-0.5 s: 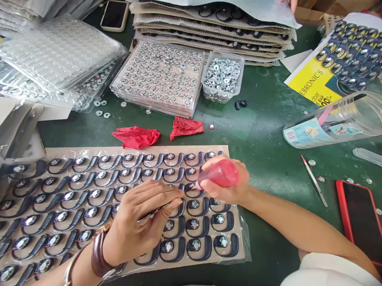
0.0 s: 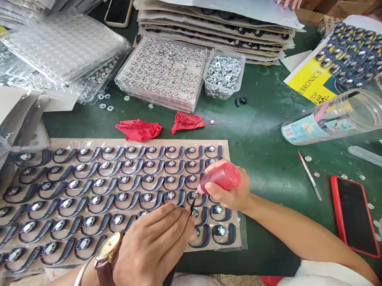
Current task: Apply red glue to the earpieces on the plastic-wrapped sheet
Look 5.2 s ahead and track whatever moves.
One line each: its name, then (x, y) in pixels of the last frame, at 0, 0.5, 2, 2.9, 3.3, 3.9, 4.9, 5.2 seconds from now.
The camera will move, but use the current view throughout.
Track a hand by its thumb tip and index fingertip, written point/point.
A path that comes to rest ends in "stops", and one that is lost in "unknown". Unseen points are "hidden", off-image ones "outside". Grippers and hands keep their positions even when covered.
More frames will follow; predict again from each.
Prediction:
red glue squeeze bottle: (221, 178) (218, 181) (222, 179) (238, 193) (226, 207) (221, 211) (225, 200) (227, 201)
black tweezers: (186, 227) (189, 228) (177, 230) (168, 249) (179, 272) (185, 262) (178, 268) (176, 268)
left hand: (179, 244)/(195, 227) (182, 254)/(197, 230) (178, 225)/(196, 217) (174, 240)/(193, 235) (182, 271)/(194, 255) (186, 276)/(195, 255) (180, 263)/(193, 251) (184, 258)/(197, 248)
right hand: (204, 185)/(209, 180) (200, 187)/(206, 181) (205, 186)/(211, 185) (220, 194)/(221, 189) (206, 215)/(211, 201) (200, 220)/(206, 205) (206, 204)/(211, 201) (209, 204)/(215, 203)

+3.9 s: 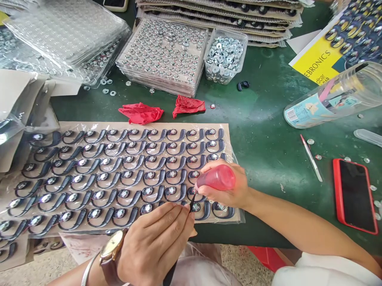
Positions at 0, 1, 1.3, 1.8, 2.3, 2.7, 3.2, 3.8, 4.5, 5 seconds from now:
red glue squeeze bottle: (217, 179) (223, 170) (225, 171) (225, 173) (221, 176) (244, 161) (275, 142) stops
black tweezers: (184, 226) (178, 231) (176, 228) (171, 220) (165, 213) (160, 205) (62, 259) (176, 205) (185, 192) (166, 199)
larger crumpled red cloth: (141, 114) (141, 114) (141, 114) (141, 114) (141, 114) (141, 114) (141, 114) (206, 166) (207, 186) (236, 182)
left hand: (185, 237)/(194, 221) (180, 227)/(192, 217) (184, 220)/(195, 213) (177, 213)/(192, 209) (177, 208)/(188, 205) (176, 200)/(184, 200) (91, 241)/(106, 240) (179, 206)/(184, 198) (190, 196)/(192, 187) (175, 204)/(175, 195)
right hand: (198, 189)/(204, 177) (204, 176)/(209, 175) (207, 176)/(213, 176) (206, 178)/(212, 178) (201, 185)/(208, 179) (222, 167)/(225, 158) (183, 133)/(189, 129) (203, 175)/(200, 173) (206, 190)/(209, 191) (268, 167)/(272, 159)

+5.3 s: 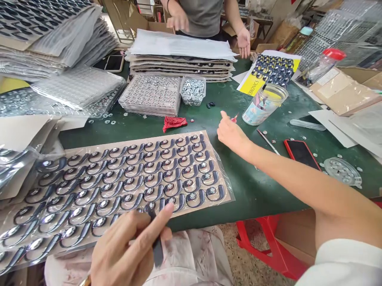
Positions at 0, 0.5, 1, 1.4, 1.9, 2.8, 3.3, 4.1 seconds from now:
red glue squeeze bottle: (233, 122) (212, 161) (205, 171) (203, 176) (204, 173) (206, 168) (207, 168) (206, 175)
black tweezers: (155, 234) (181, 234) (192, 219) (193, 221) (193, 221) (192, 218) (188, 216) (170, 217)
larger crumpled red cloth: (236, 161) (259, 151) stops
left hand: (157, 227)/(167, 208) (184, 241)/(188, 224) (196, 237)/(195, 224) (197, 238)/(196, 226) (196, 238)/(195, 226) (193, 236)/(194, 223) (188, 229)/(191, 219) (177, 208)/(185, 208)
right hand: (225, 129)/(213, 129) (205, 164)/(206, 168) (194, 186)/(196, 177) (191, 192)/(196, 183) (190, 187)/(199, 183) (192, 179)/(200, 179) (193, 180)/(201, 182) (191, 193)/(199, 183)

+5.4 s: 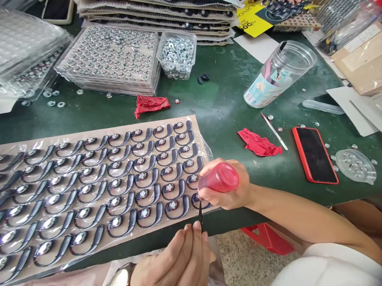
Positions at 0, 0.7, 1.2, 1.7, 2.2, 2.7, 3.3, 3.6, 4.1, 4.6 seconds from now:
red glue squeeze bottle: (219, 179) (219, 173) (222, 169) (223, 172) (230, 166) (212, 150) (210, 156) (210, 154) (213, 150) (212, 148)
black tweezers: (201, 225) (200, 224) (197, 226) (190, 229) (173, 224) (188, 203) (193, 200) stops
left hand: (203, 249)/(204, 236) (203, 248)/(203, 236) (194, 244)/(199, 234) (187, 239)/(199, 234) (178, 218)/(189, 220) (188, 217)/(195, 207) (195, 217)/(196, 209) (197, 216)/(196, 208) (195, 216)/(195, 206) (195, 220)/(195, 207)
right hand: (199, 193)/(206, 185) (199, 184)/(209, 183) (203, 180)/(216, 183) (202, 185)/(213, 184) (209, 178)/(216, 177) (195, 162)/(198, 156) (191, 167)/(199, 164) (192, 164)/(200, 162) (194, 159)/(202, 159) (194, 156)/(202, 160)

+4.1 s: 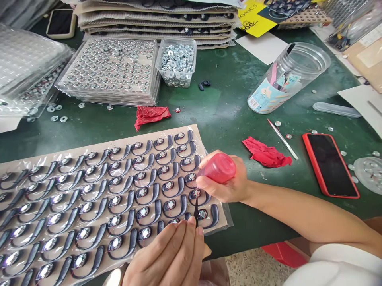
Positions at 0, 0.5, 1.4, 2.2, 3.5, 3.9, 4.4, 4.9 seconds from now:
red glue squeeze bottle: (217, 169) (216, 167) (216, 173) (210, 146) (205, 147) (208, 146) (209, 146) (207, 153)
black tweezers: (196, 223) (195, 222) (170, 226) (183, 208) (189, 198) (184, 198) (181, 200) (158, 188)
left hand: (199, 243)/(199, 230) (199, 251)/(199, 231) (176, 216)/(187, 219) (182, 225)/(191, 210) (184, 224)/(192, 212) (177, 216)/(189, 207) (176, 206)/(190, 202) (170, 181)/(179, 183)
right hand: (197, 180)/(205, 178) (196, 177)/(205, 179) (195, 185)/(206, 184) (191, 156)/(196, 152) (186, 157)/(196, 160) (190, 153)/(197, 157) (191, 154)/(200, 159) (186, 165)/(197, 162)

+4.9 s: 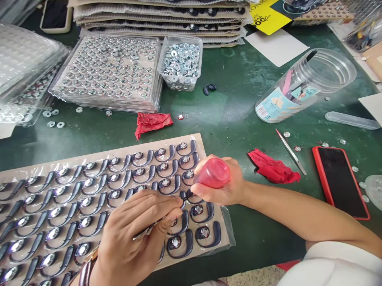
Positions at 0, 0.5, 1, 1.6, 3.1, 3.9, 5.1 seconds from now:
red glue squeeze bottle: (213, 174) (214, 148) (206, 152) (206, 151) (209, 147) (217, 132) (197, 138)
black tweezers: (160, 218) (161, 230) (187, 200) (189, 200) (177, 203) (157, 197) (181, 182)
left hand: (172, 209)/(182, 210) (167, 221)/(184, 218) (186, 222)/(192, 210) (192, 229)/(193, 213) (165, 216)/(184, 204) (163, 193)/(173, 191) (179, 210)/(190, 192)
right hand: (190, 188)/(202, 184) (195, 162)/(200, 158) (186, 165)/(191, 157) (186, 162)/(196, 160) (191, 152)/(196, 158) (200, 141)/(204, 146) (180, 148)/(185, 142)

